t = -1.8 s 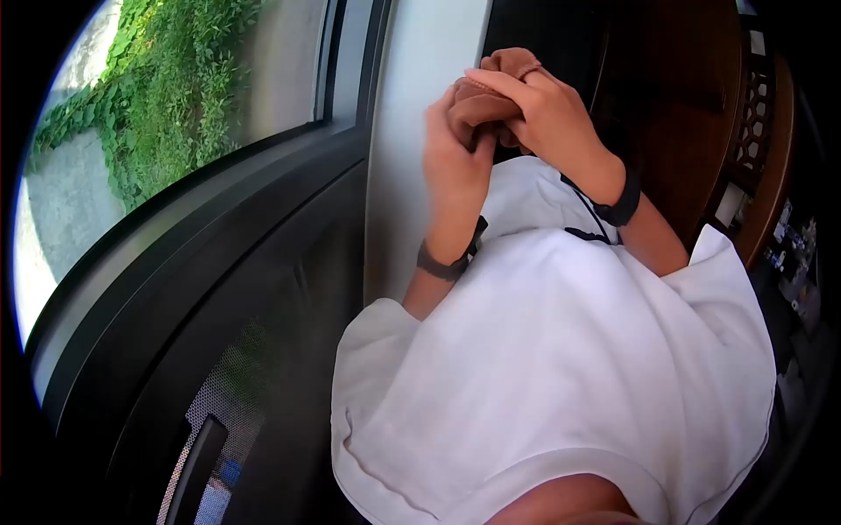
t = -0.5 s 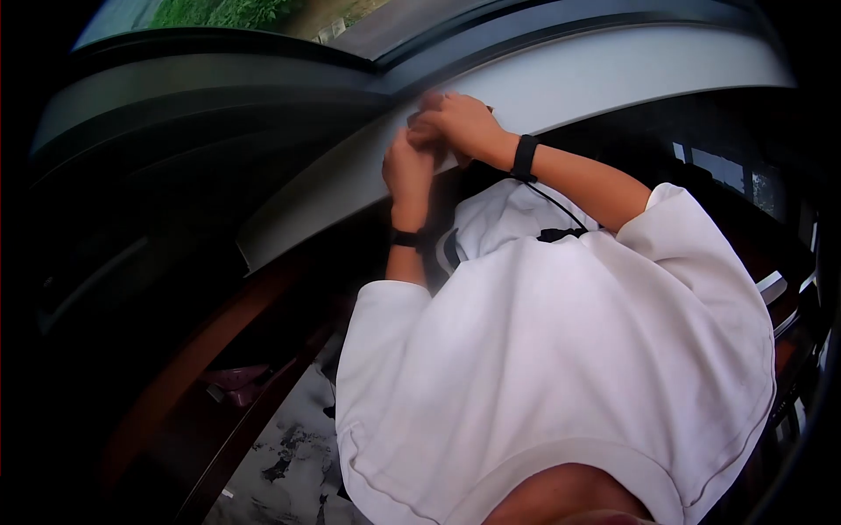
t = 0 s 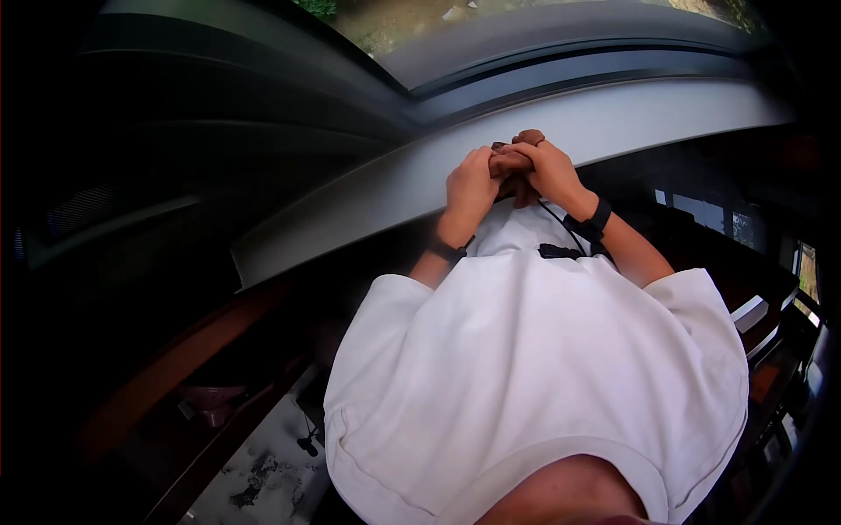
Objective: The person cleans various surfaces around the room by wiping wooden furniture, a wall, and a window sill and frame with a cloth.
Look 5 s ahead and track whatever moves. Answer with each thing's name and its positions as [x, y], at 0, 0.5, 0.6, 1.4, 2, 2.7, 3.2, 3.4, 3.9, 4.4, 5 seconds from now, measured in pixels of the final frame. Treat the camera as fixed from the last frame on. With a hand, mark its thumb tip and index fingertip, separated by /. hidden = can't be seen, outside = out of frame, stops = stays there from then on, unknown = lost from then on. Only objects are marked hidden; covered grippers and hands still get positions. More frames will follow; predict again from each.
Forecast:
brown cleaning cloth: [513, 161] [464, 109] [488, 103] [458, 106] [627, 65] [595, 86] [672, 108] [671, 134] [635, 104] [605, 144] [589, 122]
left hand: [500, 172]/[494, 157] [465, 132]/[446, 103] [482, 118]/[469, 89] [464, 117]/[446, 103] [617, 67]/[613, 48] [592, 103]/[582, 85] [667, 118]/[664, 101] [666, 148]/[661, 132] [628, 111]/[623, 103] [608, 159]/[600, 148] [584, 128]/[577, 119]
right hand: [529, 167]/[508, 144] [475, 118]/[459, 96] [498, 108]/[487, 86] [458, 113]/[447, 101] [630, 72]/[625, 55] [605, 92]/[593, 72] [677, 112]/[671, 95] [676, 140]/[668, 123] [641, 105]/[632, 98] [613, 151]/[602, 142] [595, 127]/[588, 115]

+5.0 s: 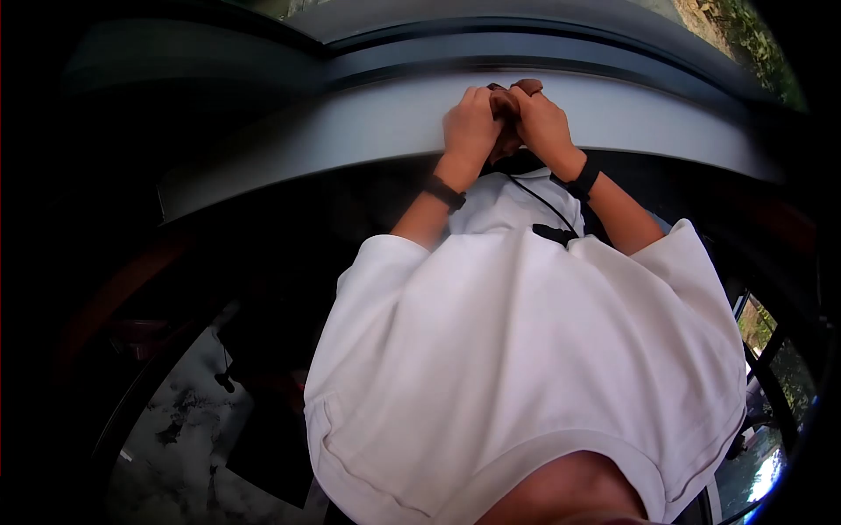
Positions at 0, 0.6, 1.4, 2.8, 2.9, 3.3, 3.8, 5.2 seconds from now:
brown cleaning cloth: [507, 108] [413, 127] [445, 133] [627, 99] [632, 120] [621, 86] [636, 138] [714, 114]
left hand: [498, 113]/[492, 102] [410, 135]/[399, 128] [443, 141]/[433, 134] [617, 100]/[616, 90] [627, 122]/[626, 111] [617, 85]/[615, 79] [630, 145]/[629, 130] [709, 113]/[713, 112]
right hand: [514, 115]/[510, 100] [426, 129]/[415, 116] [450, 140]/[443, 130] [636, 106]/[632, 91] [638, 125]/[634, 109] [627, 91]/[622, 76] [641, 144]/[635, 128] [717, 118]/[715, 105]

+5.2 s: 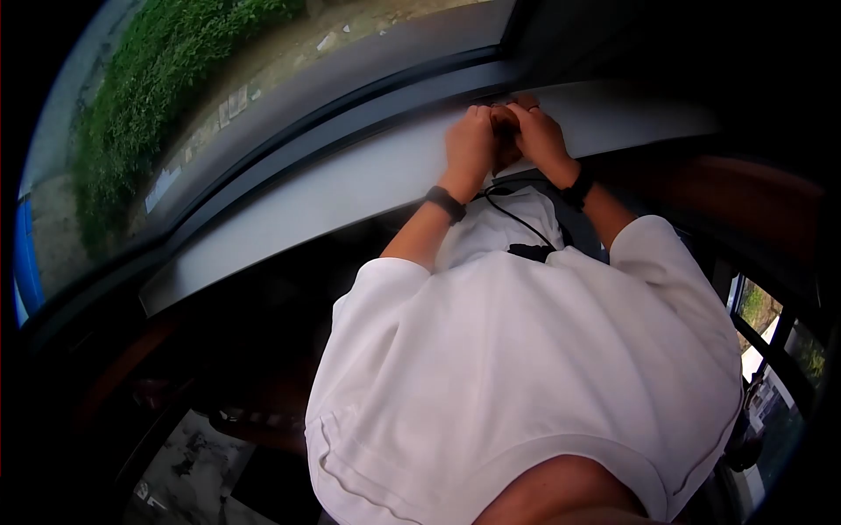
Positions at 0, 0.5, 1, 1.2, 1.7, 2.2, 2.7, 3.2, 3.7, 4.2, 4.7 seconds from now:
brown cleaning cloth: [506, 123] [528, 127] [536, 155] [552, 116] [646, 43] [559, 79] [547, 67] [324, 57] [457, 15] [232, 109] [320, 101]
left hand: [492, 130]/[501, 122] [518, 137]/[516, 125] [522, 163]/[520, 145] [533, 124]/[537, 91] [587, 30]/outside [532, 76]/[549, 45] [517, 67]/[536, 30] [316, 67]/[276, 47] [425, 31]/outside [231, 114]/[188, 103] [305, 113]/[286, 91]
right hand: [516, 126]/[506, 109] [538, 131]/[530, 115] [546, 158]/[537, 138] [558, 123]/[553, 88] [637, 33]/[687, 6] [556, 78]/[569, 53] [537, 62]/[557, 43] [309, 58]/[289, 28] [435, 13]/outside [236, 103]/[209, 84] [323, 97]/[307, 80]

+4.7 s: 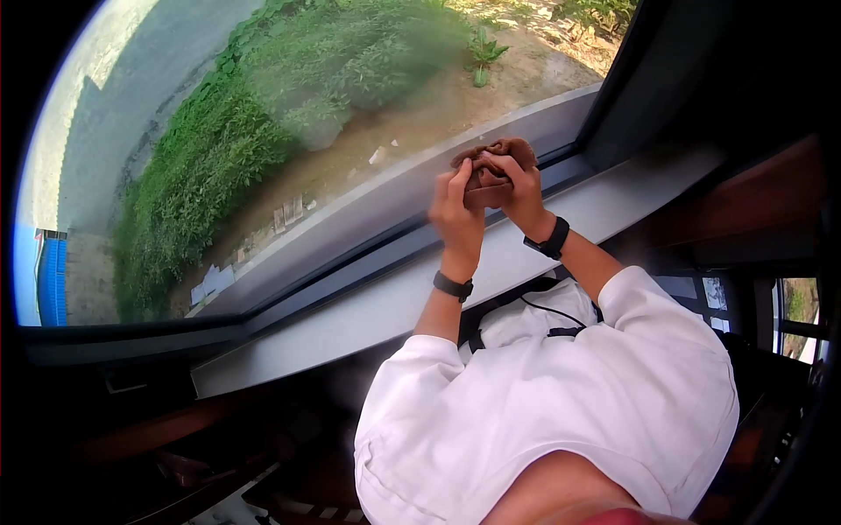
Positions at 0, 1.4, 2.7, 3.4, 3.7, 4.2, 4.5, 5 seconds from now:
brown cleaning cloth: [491, 173] [679, 134] [643, 200] [689, 180] [691, 165] [711, 157] [709, 153] [714, 137]
left hand: [474, 184]/[469, 161] [661, 133]/[669, 115] [637, 202]/[632, 196] [685, 187]/[681, 181] [697, 164]/[694, 155] [708, 162]/[705, 154] [710, 156]/[705, 151] [712, 135]/[709, 131]
right hand: [487, 172]/[484, 154] [672, 131]/[681, 110] [649, 201]/[645, 188] [695, 177]/[690, 169] [686, 160]/[682, 157] [715, 162]/[712, 151] [711, 159]/[706, 146] [715, 138]/[712, 129]

